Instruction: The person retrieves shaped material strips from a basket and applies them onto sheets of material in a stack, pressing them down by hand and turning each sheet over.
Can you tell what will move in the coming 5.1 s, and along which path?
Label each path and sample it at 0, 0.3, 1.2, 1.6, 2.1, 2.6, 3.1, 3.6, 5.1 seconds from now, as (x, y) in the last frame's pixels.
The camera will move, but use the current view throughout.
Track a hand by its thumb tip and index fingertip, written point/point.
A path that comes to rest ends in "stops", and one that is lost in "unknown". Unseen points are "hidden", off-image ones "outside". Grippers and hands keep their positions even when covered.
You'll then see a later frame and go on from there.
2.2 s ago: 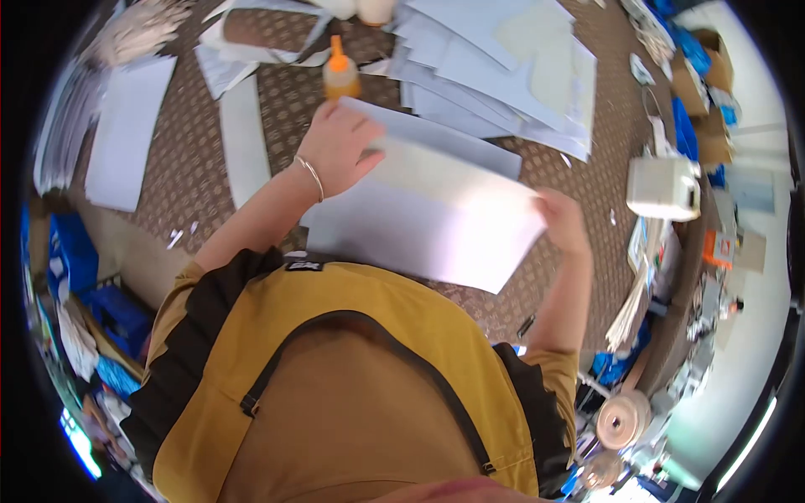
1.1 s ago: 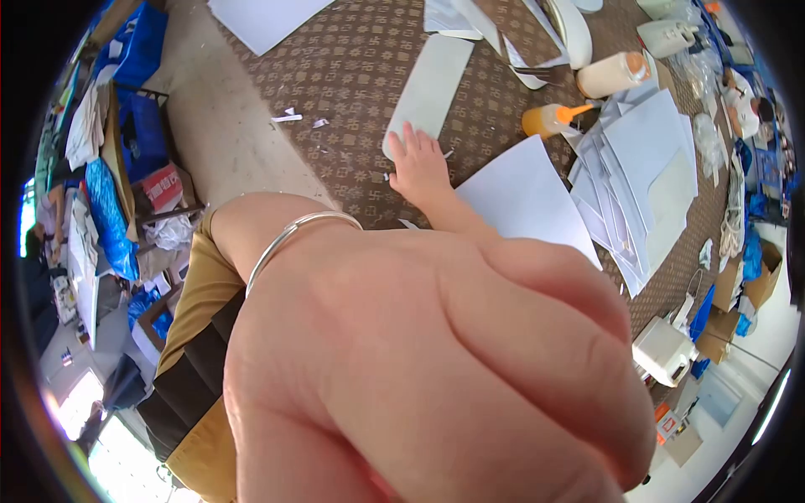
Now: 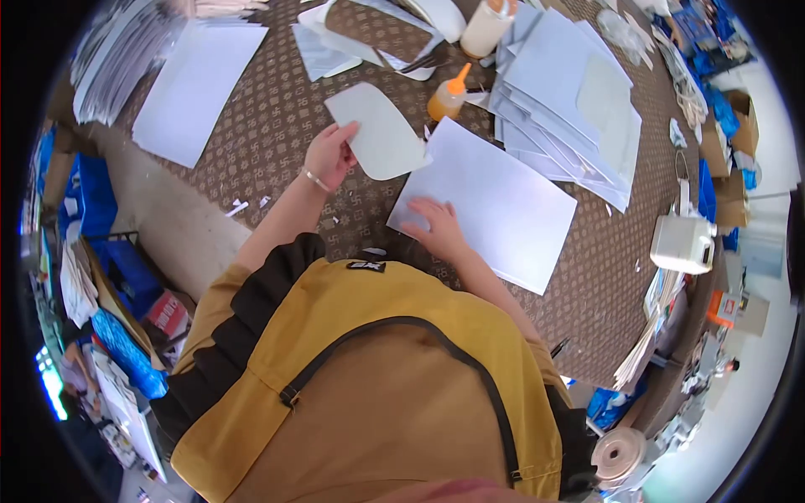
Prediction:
white rectangular sheet: (488, 204) (507, 213) (507, 213) (494, 222) (509, 235) stops
cream strip with rounded corners: (377, 130) (416, 164) (448, 197) (446, 180) (477, 214) (462, 200) (503, 211) (516, 205) (512, 204)
left hand: (358, 132)/(363, 131) (410, 191)/(413, 185) (440, 218)/(441, 211) (433, 202)/(435, 193) (458, 230)/(460, 226) (452, 215)/(452, 211) (475, 195)/(474, 192) (461, 175)/(454, 176) (460, 173)/(452, 176)
right hand: (411, 226)/(416, 193) (469, 210)/(465, 196) (588, 288)/(587, 290) (528, 273)/(531, 273) (530, 262)/(520, 258) (523, 269)/(523, 269) (541, 245)/(535, 241) (554, 234)/(550, 237) (556, 230)/(549, 239)

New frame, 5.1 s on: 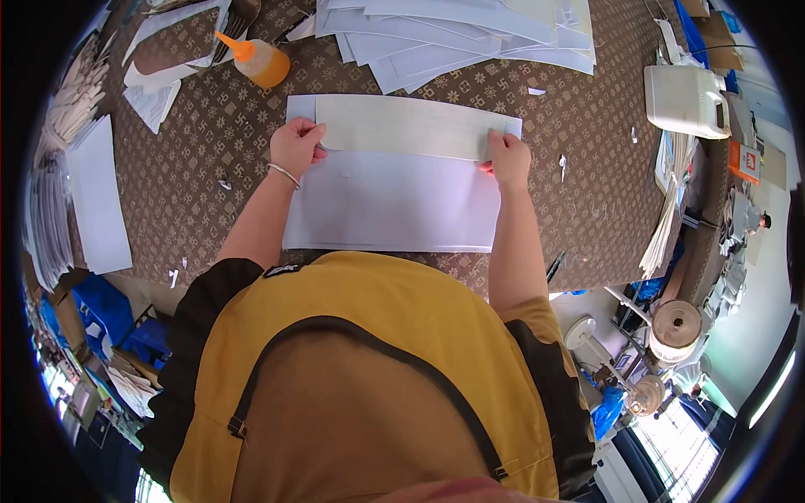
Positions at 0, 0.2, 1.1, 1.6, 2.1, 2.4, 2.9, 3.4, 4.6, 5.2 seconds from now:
white rectangular sheet: (400, 179) (400, 179) (400, 179) (400, 179) (400, 179) (376, 194) outside outside stops
cream strip with rounded corners: (410, 127) (408, 126) (407, 127) (406, 126) (406, 127) (398, 152) outside outside stops
stack of white sheets: (99, 195) (99, 195) (99, 195) (99, 195) (99, 195) (99, 195) (99, 195) (99, 195) (84, 205) (61, 248)
left hand: (325, 126)/(320, 133) (322, 126)/(318, 133) (318, 124)/(313, 132) (329, 127)/(316, 111) (380, 171)/(389, 134) (347, 213)/(347, 178) (299, 238)/(283, 209) (283, 234)/(271, 210) (68, 253)/(68, 247) unknown
right hand: (493, 131)/(490, 145) (492, 130)/(489, 147) (487, 130)/(494, 146) (486, 131)/(493, 143) (446, 133)/(470, 100) (466, 177)/(470, 164) (590, 15)/(582, 3) (355, 191)/(357, 160) (357, 207)/(371, 175) (350, 274)/(367, 255)

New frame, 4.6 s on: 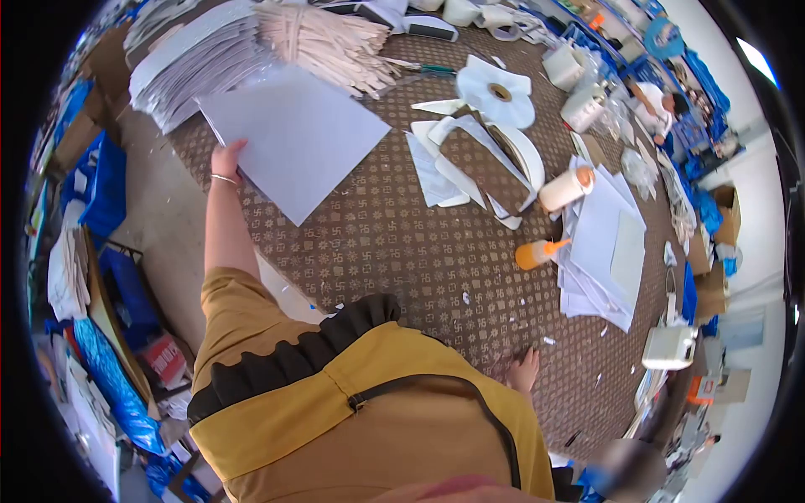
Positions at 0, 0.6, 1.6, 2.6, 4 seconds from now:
stack of white sheets: (296, 141) (540, 250) (528, 373) hidden (542, 359)
bunch of cream strips: hidden hidden (447, 463) (447, 463) (480, 492)
left hand: (243, 139)/(242, 134) (502, 279)/(501, 193) (547, 393)/(566, 386) (554, 440)/(571, 439) (556, 455)/(575, 450)
right hand: (517, 361)/(532, 347) (494, 398)/(514, 390) (346, 487)/(342, 485) (462, 456)/(466, 452) outside

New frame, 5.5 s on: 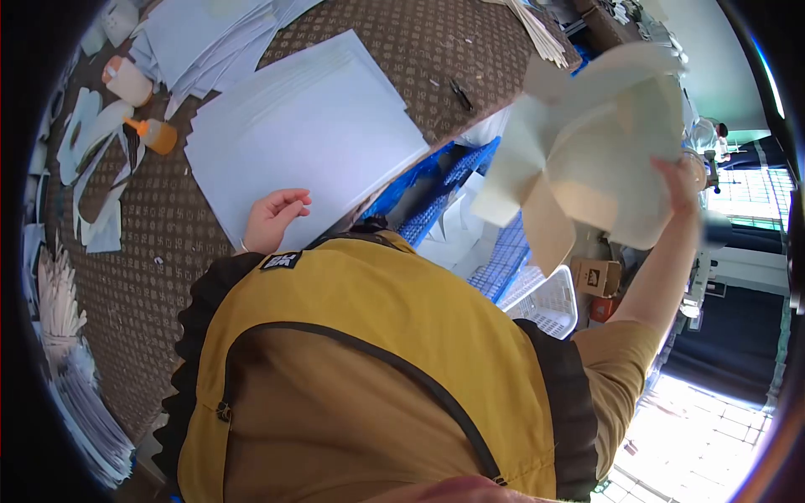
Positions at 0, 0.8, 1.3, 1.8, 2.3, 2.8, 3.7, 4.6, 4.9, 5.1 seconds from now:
bunch of cream strips: (591, 151) (490, 59) (500, 67) (486, 57) stops
cream strip with rounded corners: hidden (457, 48) (458, 55) outside (303, 123) (285, 132) (278, 125) stops
left hand: (297, 205)/(305, 194) (330, 131)/(326, 126) (448, 66)/(437, 61) outside (252, 150)/(257, 142) (229, 182)/(227, 191) (230, 175)/(226, 187) stops
right hand: (655, 157)/(654, 147) (507, 59)/(519, 52) (470, 90)/(481, 81) (468, 82)/(474, 70) (383, 115)/(376, 107) (352, 100)/(359, 105) (338, 89)/(349, 95) stops

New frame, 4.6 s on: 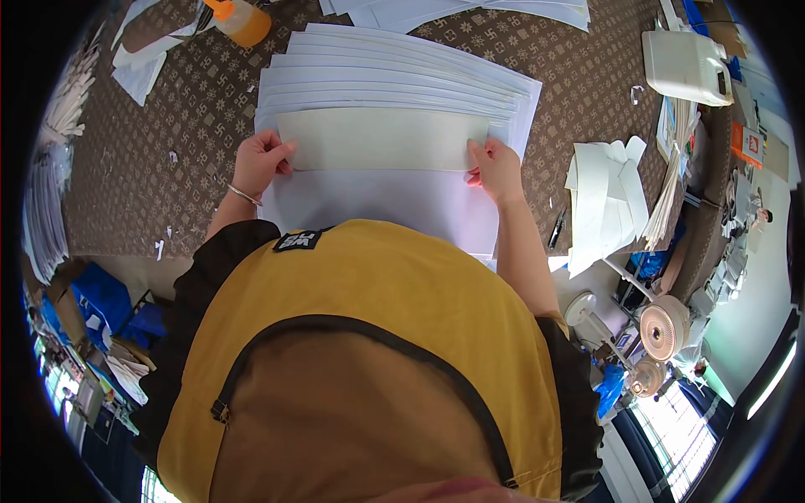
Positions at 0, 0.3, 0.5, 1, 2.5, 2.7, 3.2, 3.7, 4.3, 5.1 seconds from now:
cream strip with rounded corners: (384, 138) (384, 138) (382, 136) (383, 136) (414, 155) (405, 181) (392, 143) outside outside outside
white rectangular sheet: (381, 191) (381, 191) (381, 191) (381, 191) (396, 189) (389, 207) (375, 186) outside outside outside
cream strip with rounded corners: hidden hidden hidden hidden hidden hidden hidden hidden (590, 193) (580, 249)
left hand: (292, 143)/(278, 154) (293, 140)/(284, 153) (293, 139)/(285, 154) (294, 138)/(286, 152) (369, 160)/(364, 136) (319, 182)/(304, 168) (169, 158)/(164, 155) (273, 162)/(269, 150) (348, 169)/(350, 140) (529, 208)/(541, 200)
right hand: (471, 143)/(474, 157) (472, 143)/(477, 160) (473, 141)/(477, 161) (472, 142)/(480, 162) (474, 162)/(484, 133) (498, 200)/(504, 179) (520, 128)/(513, 115) outside (575, 178)/(602, 178) (581, 258)/(587, 258)

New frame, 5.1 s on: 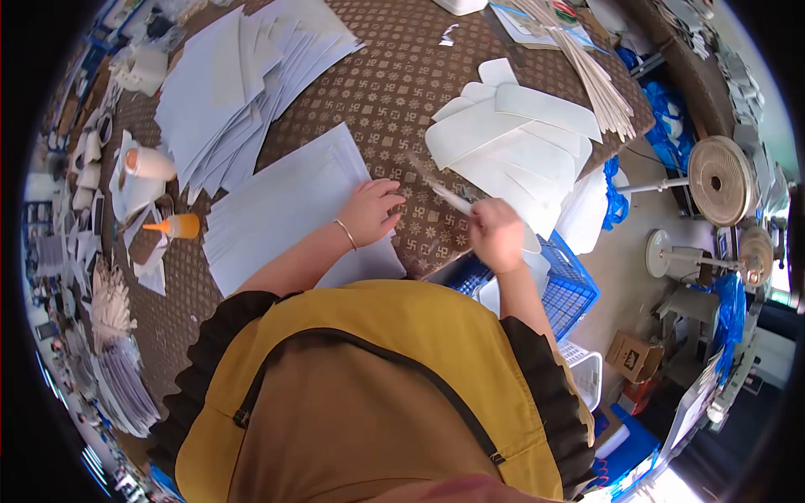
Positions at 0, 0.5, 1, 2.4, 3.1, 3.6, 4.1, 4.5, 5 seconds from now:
cream strip with rounded corners: (465, 207) (385, 199) (279, 260) (274, 239) (273, 239) (272, 239) (271, 240) (270, 241) (276, 235)
left hand: (395, 216)/(401, 201) (333, 246)/(348, 236) (241, 292)/(249, 288) (235, 268)/(242, 274) (235, 270)/(241, 280) (234, 269)/(240, 279) (234, 269)/(240, 279) (235, 265)/(229, 268) (282, 268)/(273, 235)
right hand: (478, 214)/(481, 209) (446, 183)/(465, 159) (338, 214)/(340, 213) (322, 200)/(335, 209) stops

